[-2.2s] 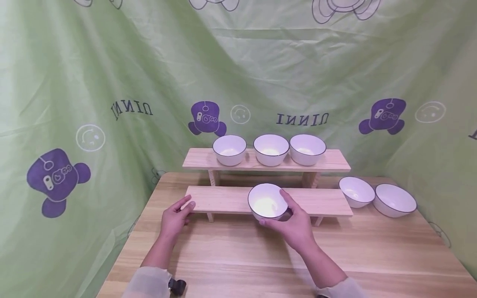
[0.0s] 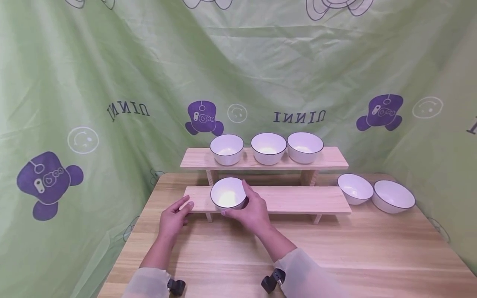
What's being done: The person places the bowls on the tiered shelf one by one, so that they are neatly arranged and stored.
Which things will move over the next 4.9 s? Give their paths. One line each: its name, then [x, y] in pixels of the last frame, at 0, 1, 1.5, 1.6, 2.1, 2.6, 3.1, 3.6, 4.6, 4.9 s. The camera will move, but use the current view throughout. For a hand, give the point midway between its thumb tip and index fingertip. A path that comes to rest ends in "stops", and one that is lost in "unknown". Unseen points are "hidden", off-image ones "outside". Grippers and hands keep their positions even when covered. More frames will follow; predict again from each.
right hand: [233, 197] [231, 195] [233, 195] [234, 195] [242, 195] [253, 197] [267, 196] [280, 196] [302, 195] [310, 194]

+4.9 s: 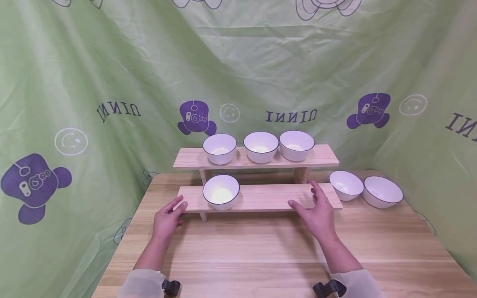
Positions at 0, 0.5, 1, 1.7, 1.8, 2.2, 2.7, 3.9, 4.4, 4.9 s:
right hand: [302, 192] [315, 191] [324, 190] [342, 189] [344, 189] [350, 191] [356, 193] [354, 193] [351, 192] [348, 193]

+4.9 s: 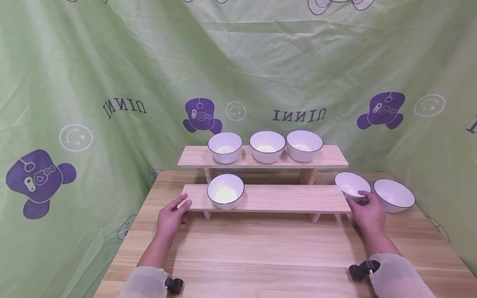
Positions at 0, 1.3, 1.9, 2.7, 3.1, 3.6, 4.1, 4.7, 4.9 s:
white bowl with dark rim: [353, 186] [357, 178] [352, 180] [345, 186] [341, 189] [331, 190] [318, 192] [300, 194] [296, 194]
right hand: [356, 196] [359, 187] [355, 189] [349, 197] [346, 201] [336, 204] [324, 205] [307, 208] [302, 208]

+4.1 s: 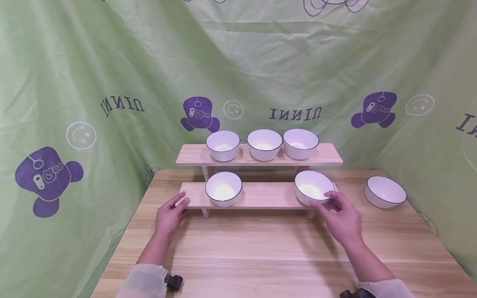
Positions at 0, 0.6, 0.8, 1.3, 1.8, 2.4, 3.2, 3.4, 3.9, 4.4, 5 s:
white bowl with dark rim: [314, 188] [296, 191] [293, 191] [279, 191] [269, 190] [265, 189] stops
right hand: [320, 201] [303, 204] [299, 204] [285, 204] [275, 203] [270, 201] [270, 200] [271, 199] [279, 198] [293, 197] [311, 199]

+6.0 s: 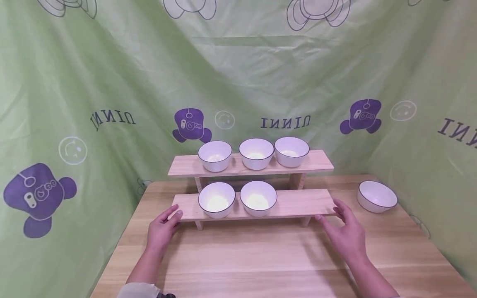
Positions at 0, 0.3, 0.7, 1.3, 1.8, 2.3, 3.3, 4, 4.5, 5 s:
right hand: [328, 208] [333, 208] [338, 208] [351, 207] [362, 207] [375, 208] [387, 205] [385, 203] stops

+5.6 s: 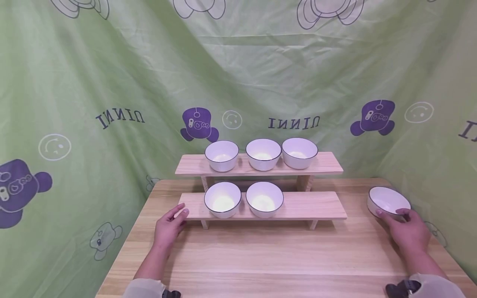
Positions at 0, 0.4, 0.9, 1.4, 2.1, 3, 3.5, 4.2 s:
white bowl with dark rim: [388, 203] [389, 204] [387, 201] [381, 200] [373, 201] [350, 199] [338, 200] [323, 201]
right hand: [393, 213] [394, 214] [391, 214] [385, 213] [378, 216] [358, 214] [346, 215] [330, 214]

